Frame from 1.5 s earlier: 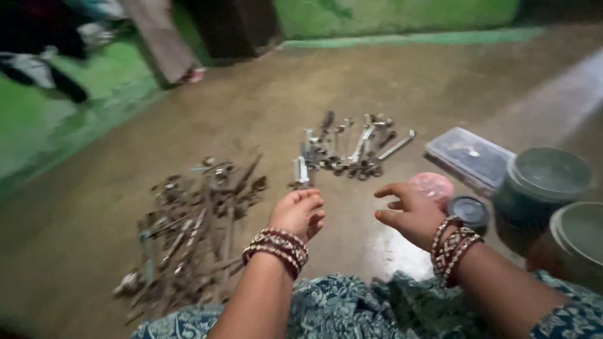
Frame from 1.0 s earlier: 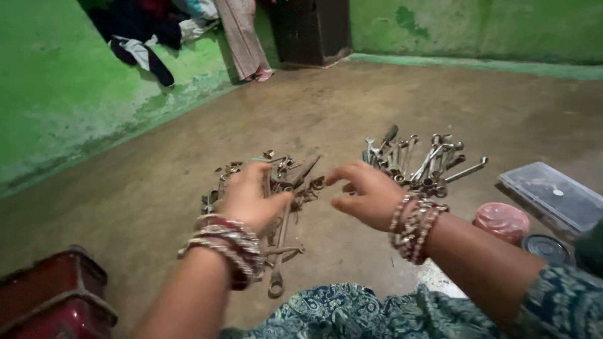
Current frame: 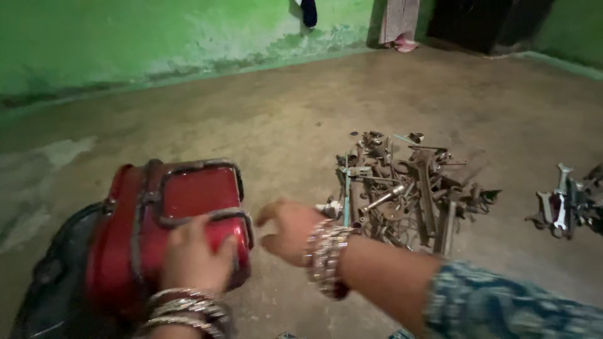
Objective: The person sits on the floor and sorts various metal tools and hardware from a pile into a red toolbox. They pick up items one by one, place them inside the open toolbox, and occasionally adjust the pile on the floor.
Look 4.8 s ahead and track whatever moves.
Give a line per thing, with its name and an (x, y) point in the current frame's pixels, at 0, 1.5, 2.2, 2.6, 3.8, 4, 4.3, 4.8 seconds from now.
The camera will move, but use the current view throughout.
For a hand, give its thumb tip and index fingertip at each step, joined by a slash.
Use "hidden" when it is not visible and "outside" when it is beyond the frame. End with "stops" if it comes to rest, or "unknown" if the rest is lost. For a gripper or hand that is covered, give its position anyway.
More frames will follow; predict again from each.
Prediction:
red toolbox with hinged lid: (160, 235) (277, 188) (305, 171) (308, 173) (316, 180) (316, 178) stops
left hand: (235, 238)/(208, 214) (286, 198)/(281, 166) (349, 182)/(322, 159) (341, 183)/(307, 160) (369, 210)/(319, 145) (380, 210)/(323, 147) (355, 211)/(334, 153) (343, 203)/(348, 160)
right hand: (267, 245)/(262, 225) (330, 284)/(329, 234) (361, 220)/(360, 212) (343, 224)/(338, 205) (323, 211)/(305, 187) (319, 202)/(309, 186) (347, 203)/(334, 178) (418, 226)/(418, 211)

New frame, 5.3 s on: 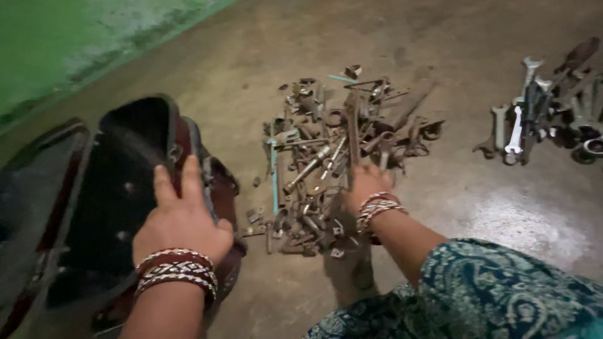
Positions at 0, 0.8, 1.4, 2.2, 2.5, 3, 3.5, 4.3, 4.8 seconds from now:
red toolbox with hinged lid: (137, 212) (131, 223) (143, 207) (148, 207) (128, 214) (157, 213) (146, 214) (150, 208) (133, 218)
large rusty open-end wrench: (354, 137) (339, 143) (341, 141) (308, 164) (244, 164) (76, 201) hidden hidden hidden
left hand: (218, 227)/(180, 161) (217, 219)/(178, 166) (216, 222)/(181, 172) (219, 233)/(179, 178) (209, 220)/(165, 170) (134, 202)/(119, 206) (202, 237)/(190, 221) (166, 221)/(168, 216) (146, 221)/(139, 214)
right hand: (344, 200)/(353, 178) (338, 194)/(343, 173) (336, 174)/(341, 178) (289, 184)/(287, 196) (240, 197)/(245, 207) (100, 220)/(135, 232) (138, 225)/(142, 198) (162, 220)/(137, 200) (223, 219)/(213, 181)

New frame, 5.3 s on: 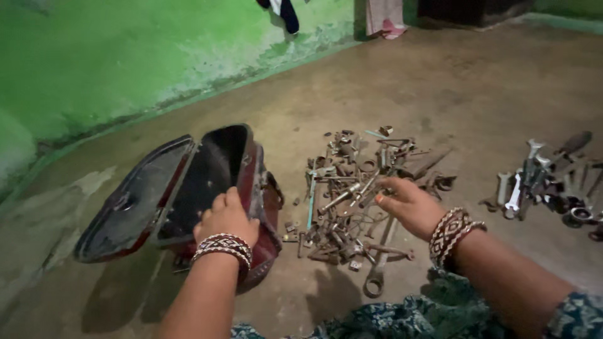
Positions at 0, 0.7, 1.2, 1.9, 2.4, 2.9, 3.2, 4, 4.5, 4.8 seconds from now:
red toolbox with hinged lid: (219, 202) (227, 202) (227, 202) (227, 202) (227, 202) (227, 202) (225, 194) (225, 203) (227, 191) (221, 197)
long ring spanner: (385, 243) (385, 243) (395, 225) (358, 204) (315, 180) (193, 169) (194, 185) (193, 185) hidden hidden
left hand: (257, 223)/(230, 188) (394, 250)/(376, 230) (373, 252)/(366, 251) (396, 221)/(361, 189) (326, 202)/(315, 175) (218, 200)/(220, 187) (205, 198)/(207, 199) (213, 201)/(206, 196) (213, 185)/(218, 185) (242, 198)/(239, 193)
right hand: (378, 199)/(380, 185) (434, 210)/(431, 210) (405, 215)/(404, 214) (398, 217)/(401, 208) (366, 211)/(363, 177) (233, 202)/(231, 177) (223, 220)/(216, 189) (211, 224)/(221, 191) (229, 218)/(220, 200) (260, 222)/(252, 193)

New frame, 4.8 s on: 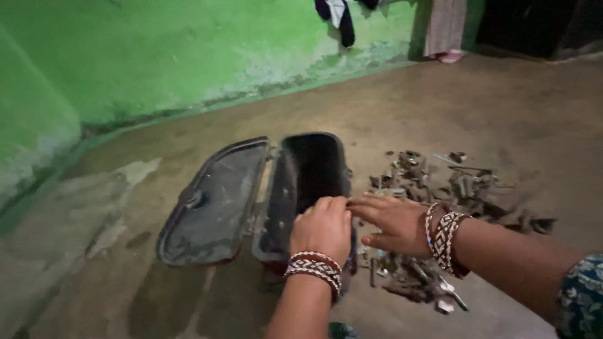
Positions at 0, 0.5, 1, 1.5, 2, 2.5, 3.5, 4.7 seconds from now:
L-shaped metal wrench: hidden hidden (424, 277) (426, 275) (420, 263) (448, 230) (325, 150) hidden
left hand: (349, 212)/(343, 206) (412, 256)/(416, 239) (401, 296)/(407, 291) (422, 304)/(427, 283) (432, 284)/(428, 289) (458, 244)/(460, 252) (330, 167)/(331, 190) (296, 229)/(298, 230)
right hand: (364, 241)/(350, 207) (469, 278)/(452, 245) (449, 310)/(449, 302) (438, 295)/(451, 264) (453, 271)/(457, 263) (480, 263)/(470, 262) (335, 186)/(343, 142) (327, 224)/(326, 194)

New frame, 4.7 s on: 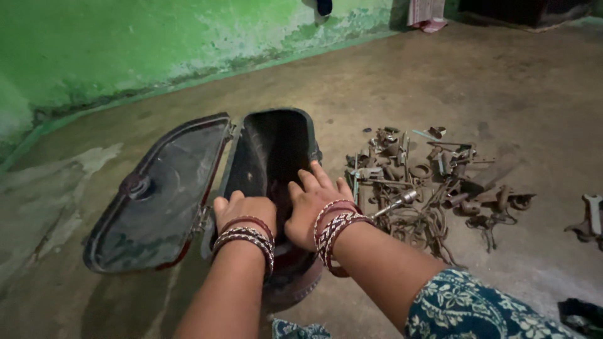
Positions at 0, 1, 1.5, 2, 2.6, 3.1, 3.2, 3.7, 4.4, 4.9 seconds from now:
tangled rusty wire: (419, 224) (419, 224) (419, 224) (419, 224) (440, 228) (483, 219) (506, 217) (483, 239) (419, 192) (267, 171)
left hand: (261, 222)/(264, 222) (334, 223)/(321, 196) (374, 222)/(377, 217) (447, 253)/(446, 251) (443, 232)/(429, 224) (475, 195)/(480, 192) (490, 191)/(497, 189) (521, 187)/(526, 181) (369, 188)/(375, 179) (249, 204)/(250, 189)
right hand: (294, 217)/(294, 181) (347, 241)/(335, 185) (510, 223)/(497, 204) (515, 238)/(508, 223) (497, 237)/(494, 217) (491, 240)/(487, 205) (490, 248)/(483, 197) (467, 280)/(444, 241) (462, 185)/(448, 188) (287, 182)/(280, 170)

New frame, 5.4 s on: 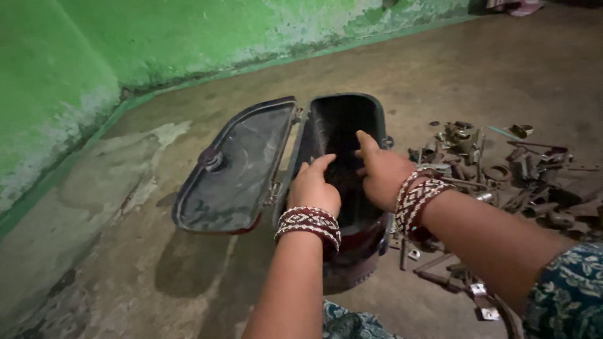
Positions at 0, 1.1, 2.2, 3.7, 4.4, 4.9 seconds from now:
left hand: (320, 185)/(332, 154) (469, 282)/(474, 274) (445, 293)/(442, 286) (360, 192)/(351, 182) (501, 331)/(510, 313) (472, 314)/(478, 283)
right hand: (373, 177)/(360, 129) (536, 287)/(513, 241) (503, 310)/(476, 282) (439, 281)/(399, 207) (541, 330)/(527, 295) (494, 330)/(505, 313)

